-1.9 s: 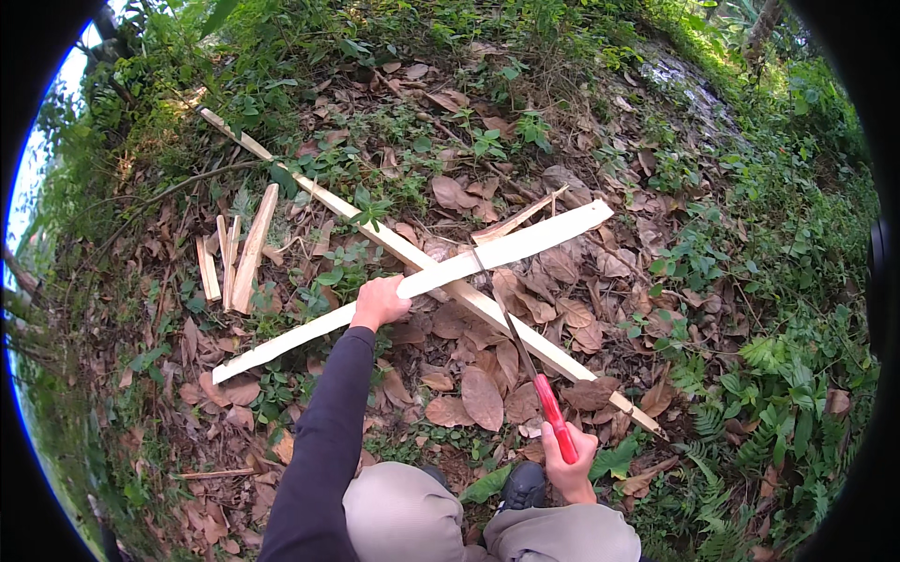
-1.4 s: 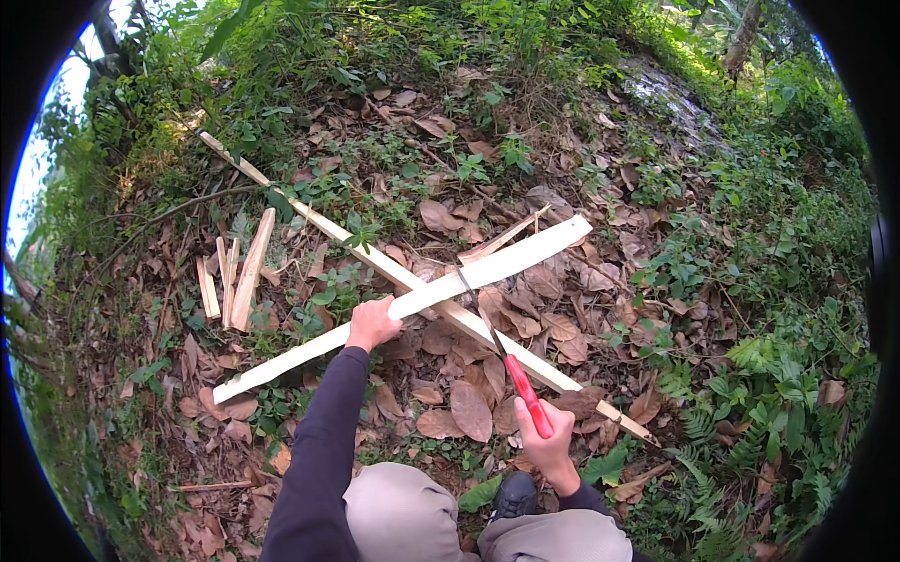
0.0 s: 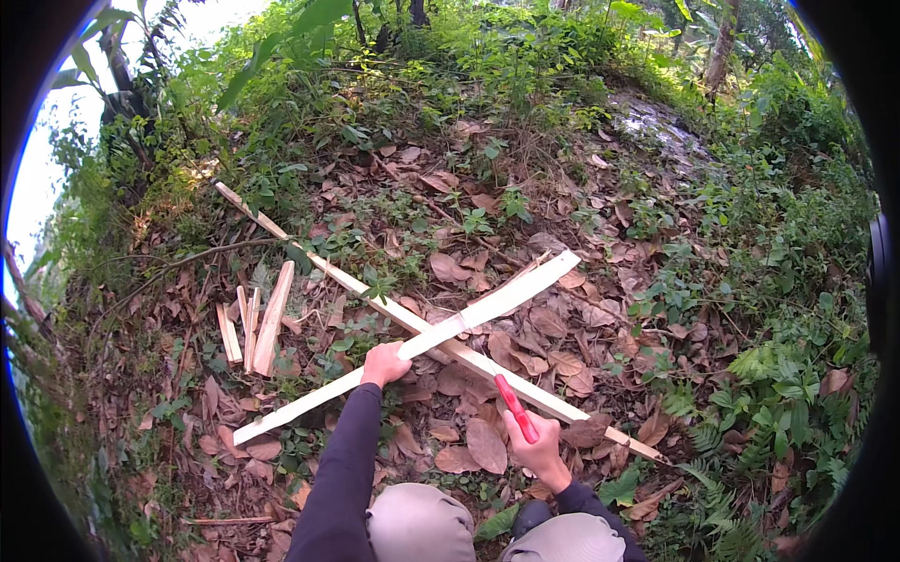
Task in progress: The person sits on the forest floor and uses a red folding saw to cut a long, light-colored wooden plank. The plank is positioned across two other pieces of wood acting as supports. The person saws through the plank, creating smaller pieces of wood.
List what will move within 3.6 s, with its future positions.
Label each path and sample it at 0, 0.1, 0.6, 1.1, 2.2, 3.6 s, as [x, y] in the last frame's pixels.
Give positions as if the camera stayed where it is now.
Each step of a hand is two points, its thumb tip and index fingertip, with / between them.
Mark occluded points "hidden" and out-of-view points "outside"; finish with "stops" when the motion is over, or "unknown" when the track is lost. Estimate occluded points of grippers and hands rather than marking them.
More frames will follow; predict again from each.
red-handled pruning saw: [498, 377] [520, 407] [513, 394] [502, 364] [519, 394] [528, 402]
right hand: [510, 419]/[517, 431] [525, 442]/[528, 449] [527, 429]/[531, 437] [516, 406]/[524, 420] [534, 433]/[540, 444] [548, 445]/[558, 458]

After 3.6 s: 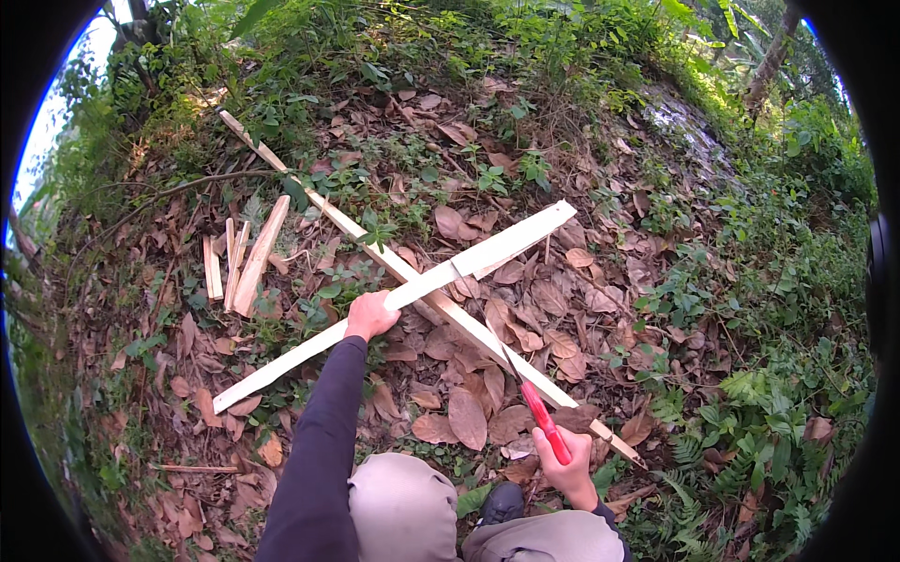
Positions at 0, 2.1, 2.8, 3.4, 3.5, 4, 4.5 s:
red-handled pruning saw: [523, 382] hidden [530, 276] [594, 362] [605, 343] [539, 256] [490, 352]
long wide pale wooden plank: [392, 302] [337, 351] [383, 319] [390, 315] [390, 316] [393, 314] [373, 311]
right hand: [537, 433]/[545, 447] [484, 296]/[507, 290] [554, 320]/[572, 339] [617, 412]/[622, 434] [639, 395]/[643, 420] [560, 287]/[562, 318] [482, 394]/[476, 409]

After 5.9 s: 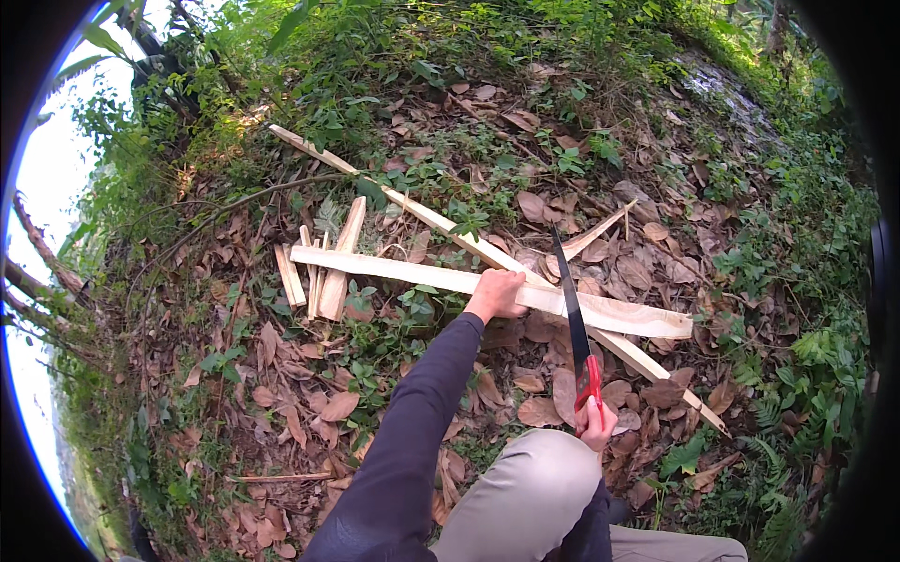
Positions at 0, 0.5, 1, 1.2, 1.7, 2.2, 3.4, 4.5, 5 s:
red-handled pruning saw: [586, 358] [584, 347] [584, 363] [586, 364] [585, 357] [581, 357] [578, 355] [579, 356] [570, 420]
long wide pale wooden plank: [482, 287] [498, 291] [505, 292] [504, 293] [509, 291] [502, 287] [501, 282] [497, 287] [493, 284]
left hand: [519, 301]/[514, 281] [517, 302]/[502, 286] [510, 266]/[498, 278] [507, 273]/[497, 279] [504, 270]/[493, 277] [516, 256]/[510, 248] [519, 266]/[506, 264] [475, 303]/[466, 292] [473, 301]/[460, 290]
right hand: [591, 396]/[584, 418] [583, 392]/[580, 405] [578, 406]/[575, 420] [580, 407]/[578, 423] [578, 403]/[576, 416] [573, 402]/[570, 412] [571, 398]/[567, 412] [573, 403]/[568, 418] [561, 459]/[558, 473]

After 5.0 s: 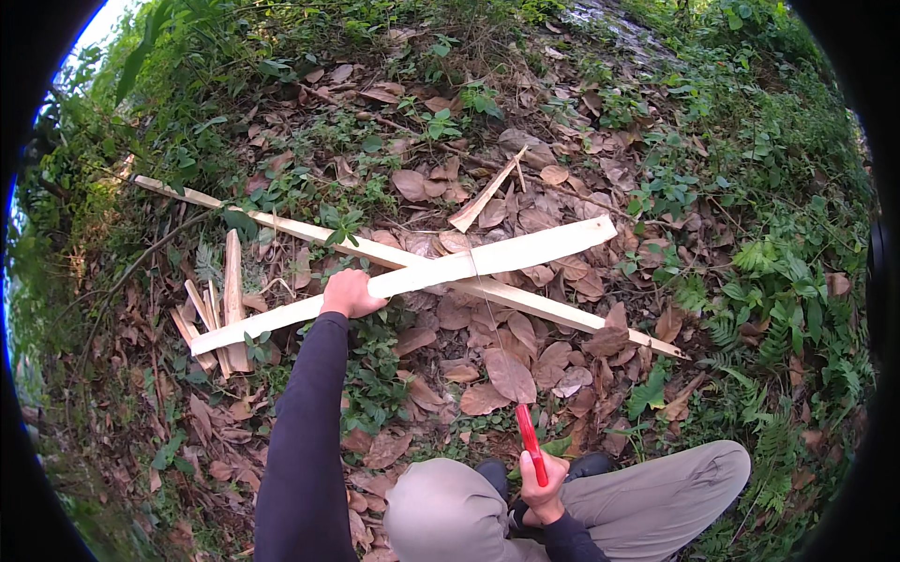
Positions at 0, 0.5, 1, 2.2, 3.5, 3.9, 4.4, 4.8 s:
red-handled pruning saw: [520, 405] [507, 325] [494, 286] [495, 307] [512, 339] [522, 322] [489, 290] [489, 297]
right hand: [524, 447]/[526, 460] [516, 376]/[514, 390] [503, 330]/[504, 347] [506, 358]/[506, 375] [517, 398]/[525, 413] [524, 382]/[528, 398] [497, 348]/[505, 363] [490, 351]/[496, 366]

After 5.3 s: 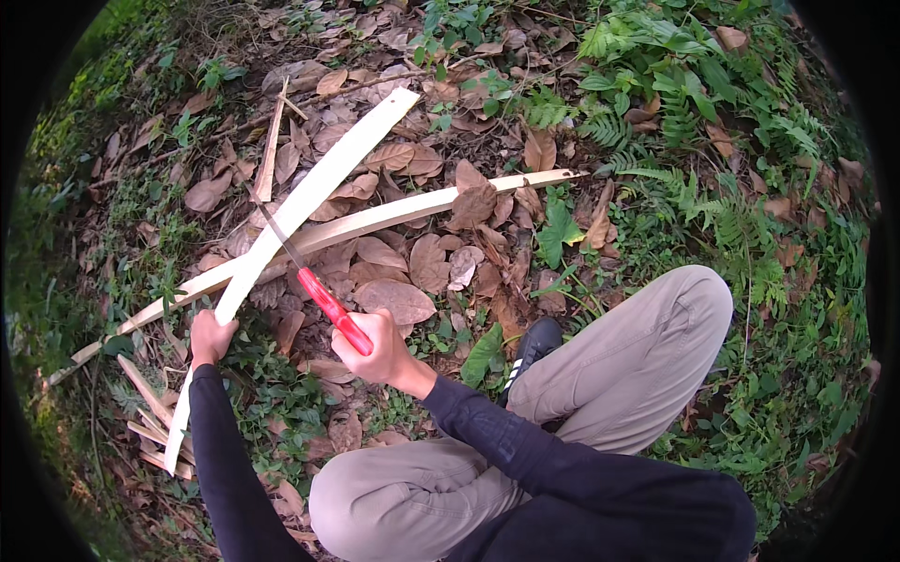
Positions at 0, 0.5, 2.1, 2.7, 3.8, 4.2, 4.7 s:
red-handled pruning saw: [302, 271] [325, 279] [332, 274] [328, 283] [344, 276] [331, 276] [351, 293]
long wide pale wooden plank: [249, 267] [248, 284] [245, 288] [243, 288] [244, 288] [247, 289] [253, 293]
left hand: [233, 320]/[222, 320] [244, 316]/[231, 317] [243, 313]/[229, 316] [249, 306]/[226, 304] [263, 282]/[244, 284] [266, 282]/[245, 282] [266, 295]/[247, 296]
right hand: [334, 325]/[350, 338] [363, 340]/[383, 348] [372, 331]/[393, 339] [370, 339]/[390, 345] [385, 330]/[403, 337] [373, 331]/[391, 337] [386, 347]/[398, 353]

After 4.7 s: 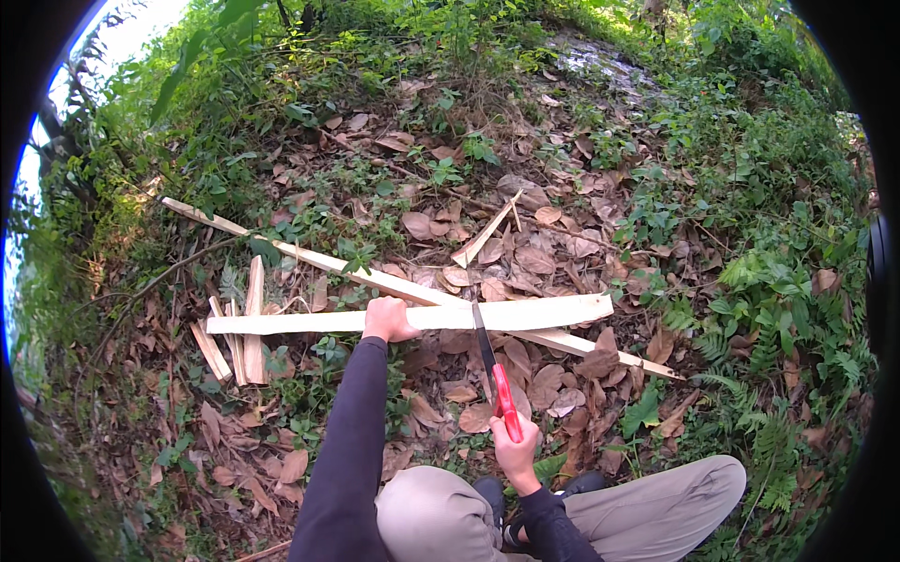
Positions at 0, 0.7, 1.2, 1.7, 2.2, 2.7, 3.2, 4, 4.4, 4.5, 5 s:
red-handled pruning saw: [496, 367] [514, 327] [637, 199] [574, 258] [576, 268] [575, 271] [575, 273] [575, 279] [576, 286] [573, 299] [572, 343]
left hand: [415, 327]/[398, 317] [412, 326]/[401, 319] [414, 324]/[405, 313] [400, 330]/[390, 292] [419, 323]/[430, 296] [423, 317]/[422, 302] [442, 317]/[439, 294] [473, 312]/[464, 296] [441, 319]/[442, 309] [436, 329]/[438, 307] [439, 310]/[419, 327]
right hand: [493, 417]/[496, 427] [528, 347]/[527, 365] [694, 230]/[712, 271] [597, 269]/[607, 276] [595, 276]/[604, 278] [594, 278]/[603, 280] [593, 281]/[604, 281] [594, 287]/[606, 287] [593, 300]/[608, 301] [592, 316]/[609, 315] [576, 386]/[596, 396]

